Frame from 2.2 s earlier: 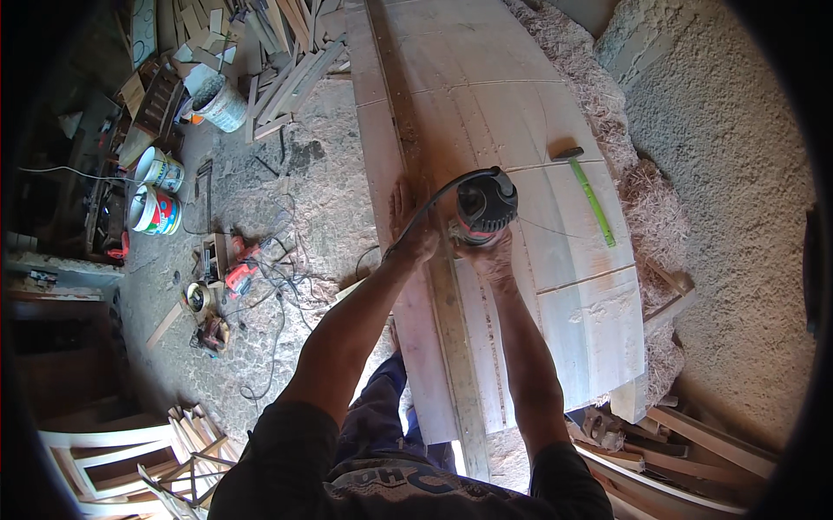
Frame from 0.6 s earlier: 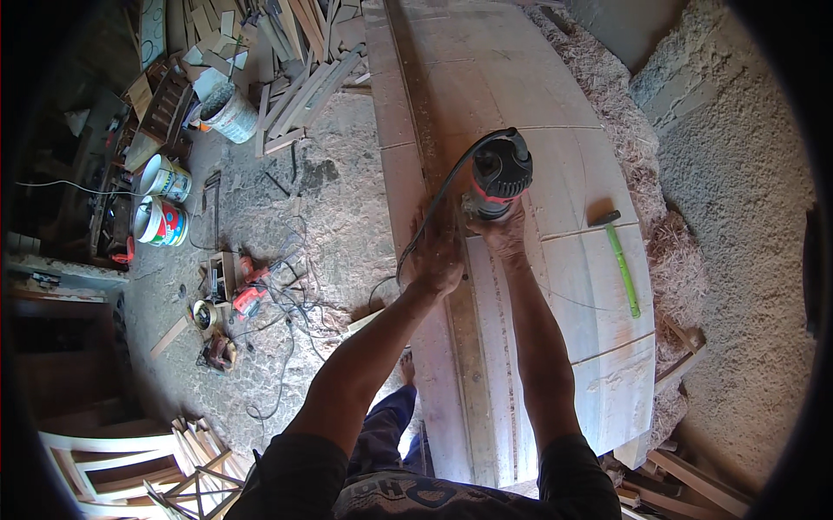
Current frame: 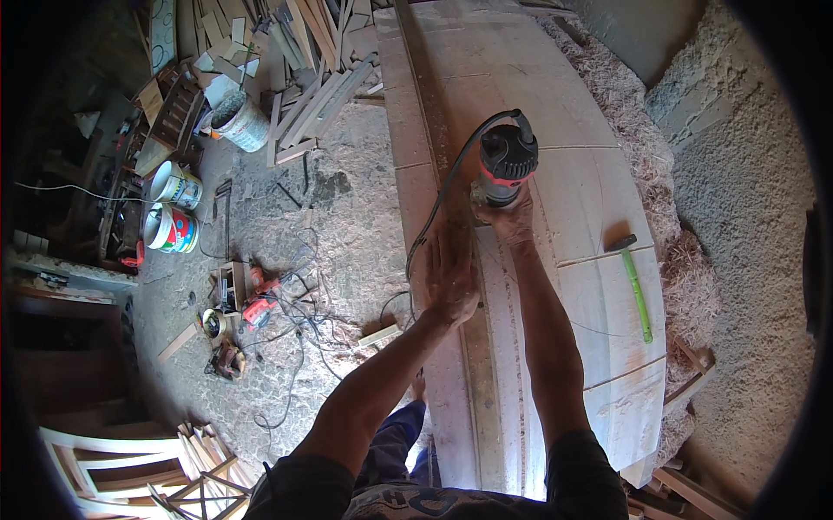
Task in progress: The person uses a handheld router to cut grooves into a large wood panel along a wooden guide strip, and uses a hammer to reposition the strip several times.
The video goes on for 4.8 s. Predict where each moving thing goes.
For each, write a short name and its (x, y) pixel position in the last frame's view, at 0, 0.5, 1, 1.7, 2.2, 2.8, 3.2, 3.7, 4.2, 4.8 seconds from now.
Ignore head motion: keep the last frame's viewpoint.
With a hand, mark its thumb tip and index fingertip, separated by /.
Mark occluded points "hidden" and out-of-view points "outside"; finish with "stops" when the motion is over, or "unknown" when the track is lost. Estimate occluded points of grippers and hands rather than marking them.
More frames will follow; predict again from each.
red, black and silver handheld router: (505, 166) (499, 145) (494, 129) (490, 118) (486, 114) (495, 125) (513, 185) (536, 301) (545, 390) (545, 467)
left hand: (469, 262)/(465, 228) (470, 267)/(465, 230) (470, 265)/(465, 229) (469, 269)/(466, 231) (470, 268)/(466, 231) (471, 267)/(467, 229) (469, 259)/(463, 225) (472, 254)/(466, 224) (472, 262)/(462, 234) (490, 379)/(480, 353)
right hand: (474, 205)/(496, 168) (468, 183)/(493, 146) (465, 167)/(487, 133) (462, 156)/(484, 125) (460, 152)/(482, 121) (466, 163)/(488, 127) (478, 225)/(497, 187) (497, 326)/(515, 299) (500, 405)/(518, 379) (516, 476)/(524, 451)

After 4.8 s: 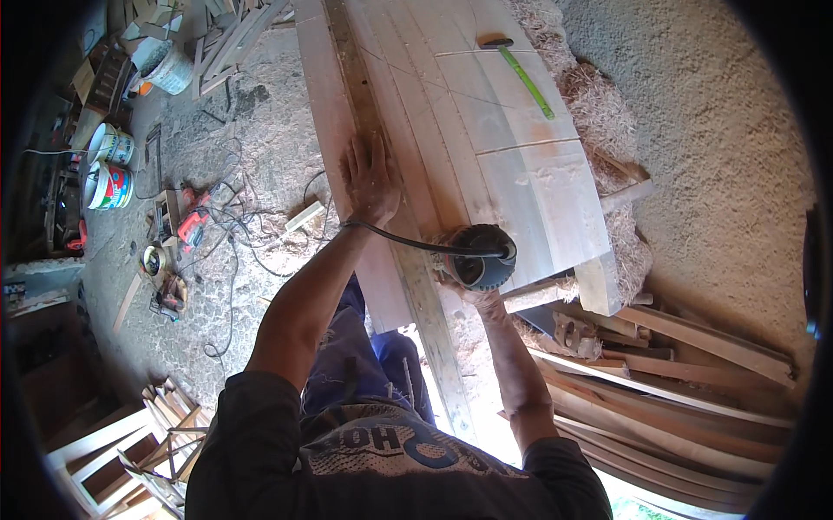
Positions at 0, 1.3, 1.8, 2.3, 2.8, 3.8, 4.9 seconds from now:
red, black and silver handheld router: (478, 257) (517, 192) (519, 160) (517, 160) (520, 150) stops
long wooden guide strip: (351, 65) (351, 65) (351, 65) (351, 65) (348, 93) (343, 100) (340, 87)
left hand: (389, 161)/(374, 135) (504, 172)/(489, 142) (379, 94)/(358, 68) (382, 100)/(352, 68) (375, 91)/(346, 60) (372, 82)/(342, 58) (356, 71)/(345, 51)
right hand: (446, 270)/(448, 241) (504, 252)/(529, 218) (525, 203)/(534, 182) (531, 204)/(536, 180) (467, 285)/(489, 280) (405, 331)/(425, 331) (418, 337)/(426, 345)

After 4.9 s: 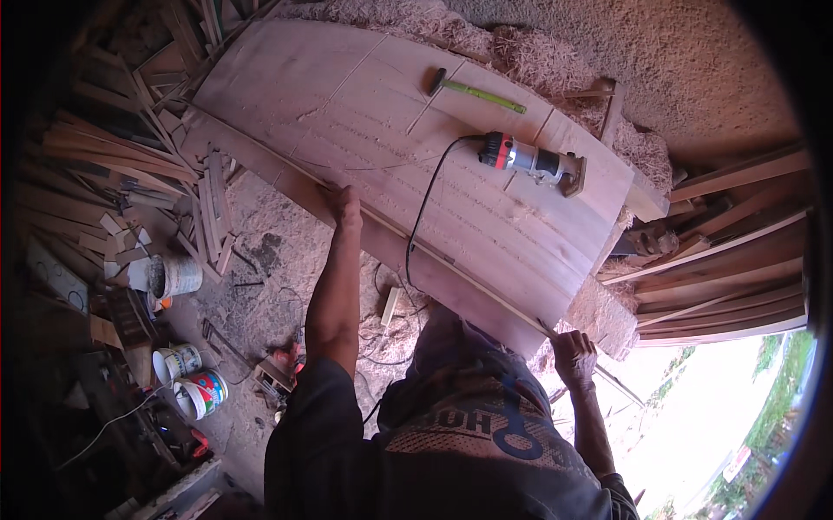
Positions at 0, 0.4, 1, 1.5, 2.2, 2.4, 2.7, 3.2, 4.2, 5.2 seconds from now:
hammer with green handle: (476, 94) (476, 94) (471, 101) (354, 172) (370, 161) (479, 200) (585, 335) (577, 329) (573, 330) (581, 279)
long wooden guide strip: (346, 200) (353, 198) (346, 198) (345, 200) (336, 208) (339, 209) (318, 199) (304, 196) (290, 204) (331, 192)
left hand: (355, 185)/(330, 175) (360, 192)/(344, 186) (370, 197)/(351, 194) (373, 193)/(354, 196) (352, 197)/(324, 192) (348, 194)/(327, 184) (333, 176)/(330, 174) (325, 177)/(322, 176) (313, 185)/(305, 181) (348, 173)/(314, 165)
right hand: (554, 344)/(563, 346) (517, 184)/(519, 165) (478, 109)/(472, 95) (341, 173)/(343, 165) (361, 166)/(359, 157) (485, 214)/(480, 200) (575, 331)/(567, 312) (574, 332)/(562, 311) (565, 342)/(551, 320) (536, 352)/(556, 335)

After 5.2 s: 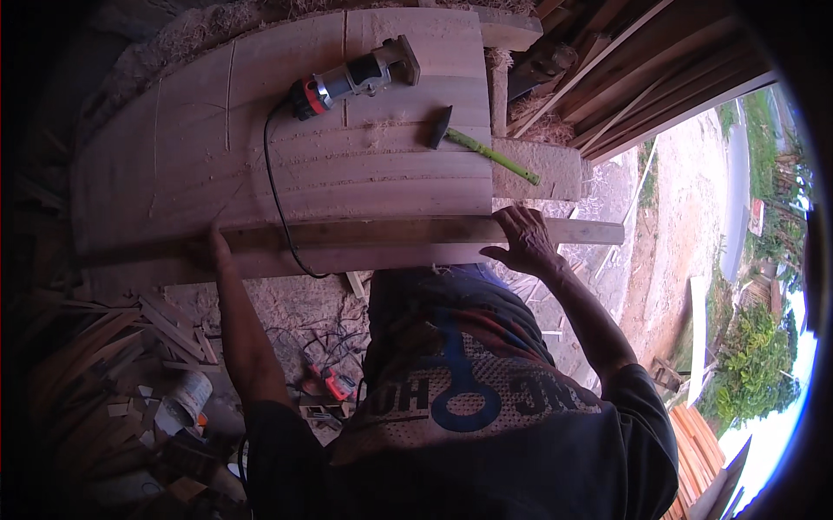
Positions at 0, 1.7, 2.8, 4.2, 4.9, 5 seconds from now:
long wooden guide strip: (221, 242) (218, 253) (222, 269) (226, 261) (238, 258) (238, 258)
left hand: (216, 218)/(189, 236) (228, 233)/(206, 271) (213, 243)/(203, 263) (345, 200)/(304, 180) (380, 189)/(351, 169) (379, 188)/(351, 168)
right hand: (487, 246)/(495, 217) (499, 247)/(501, 220) (497, 253)/(500, 224) (489, 251)/(489, 226) (478, 183)/(479, 158) (472, 158)/(470, 136)

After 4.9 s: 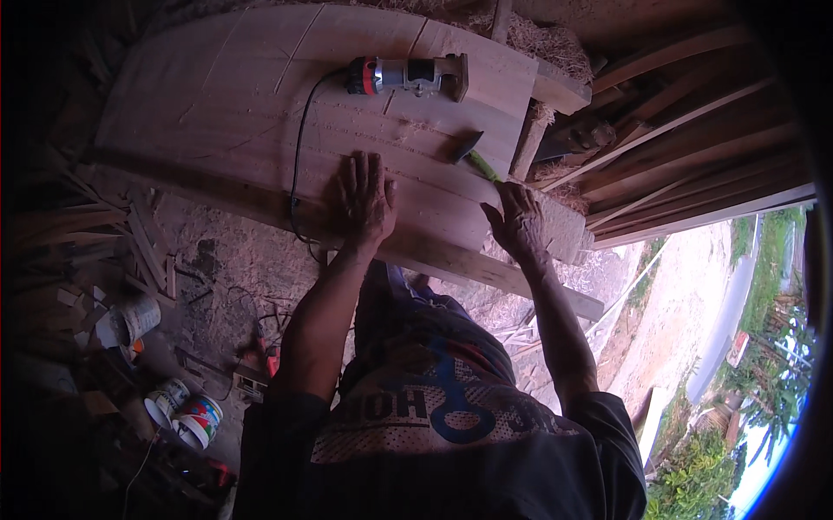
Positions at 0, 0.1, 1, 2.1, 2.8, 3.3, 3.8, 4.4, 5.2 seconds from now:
hammer with green handle: (492, 175) (495, 173) (493, 301) (473, 245) (393, 208) (384, 192) (351, 178) (253, 156) (201, 166)
long wooden guide strip: (237, 196) (237, 196) (237, 196) (237, 196) (212, 189) (210, 189) (209, 186) (210, 186) (219, 182)
left hand: (393, 184)/(375, 155) (393, 183)/(376, 154) (392, 182)/(376, 154) (361, 191)/(339, 163) (238, 173)/(207, 197) (238, 173)/(209, 197) (238, 172)/(208, 196) stops
right hand: (483, 212)/(493, 189) (486, 188)/(492, 168) (487, 301)/(476, 275) (470, 256)/(479, 222) (400, 219)/(398, 193) (393, 204)/(388, 176) (363, 193)/(352, 163) (275, 162)/(258, 144) (221, 165)/(188, 168)

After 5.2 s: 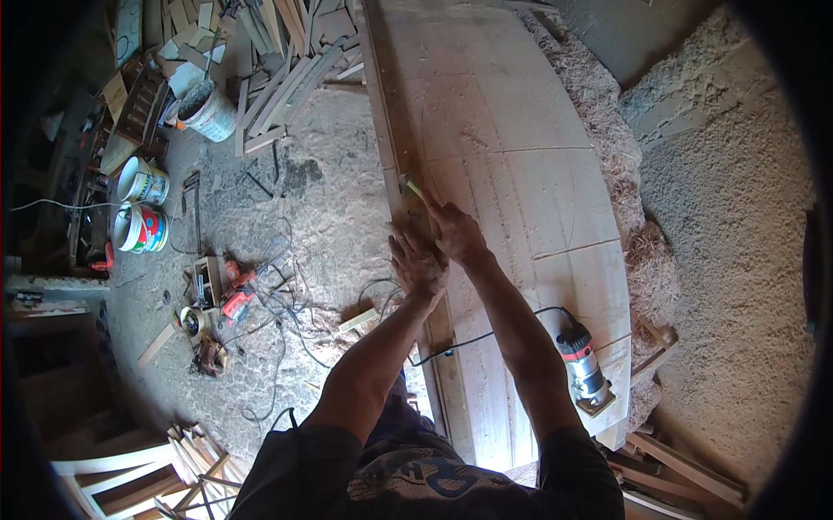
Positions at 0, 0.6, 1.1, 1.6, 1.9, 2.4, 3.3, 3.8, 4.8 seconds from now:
red, black and silver handheld router: (583, 367) (583, 367) (583, 367) (581, 364) (577, 366) (550, 456) (520, 498) (510, 502) (507, 495)
hammer with green handle: (435, 209) (471, 207) (599, 286) (600, 297) stops
long wooden guide strip: (409, 208) (408, 203) (402, 203) (412, 245) stops
left hand: (441, 246)/(401, 223) (436, 247)/(396, 224) (432, 242)/(392, 219) (437, 327)/(427, 287) (469, 415)/(475, 385) (535, 437)/(542, 392) (485, 475)/(475, 479) (451, 351)/(421, 329) (450, 356)/(420, 334)
right hand: (439, 225)/(424, 188) (471, 219)/(466, 187) (593, 309)/(606, 290) (574, 389)/(584, 355) (567, 386)/(581, 353) (526, 440)/(555, 416) (484, 489)/(496, 476) (501, 491)/(506, 468) (497, 491)/(502, 456)

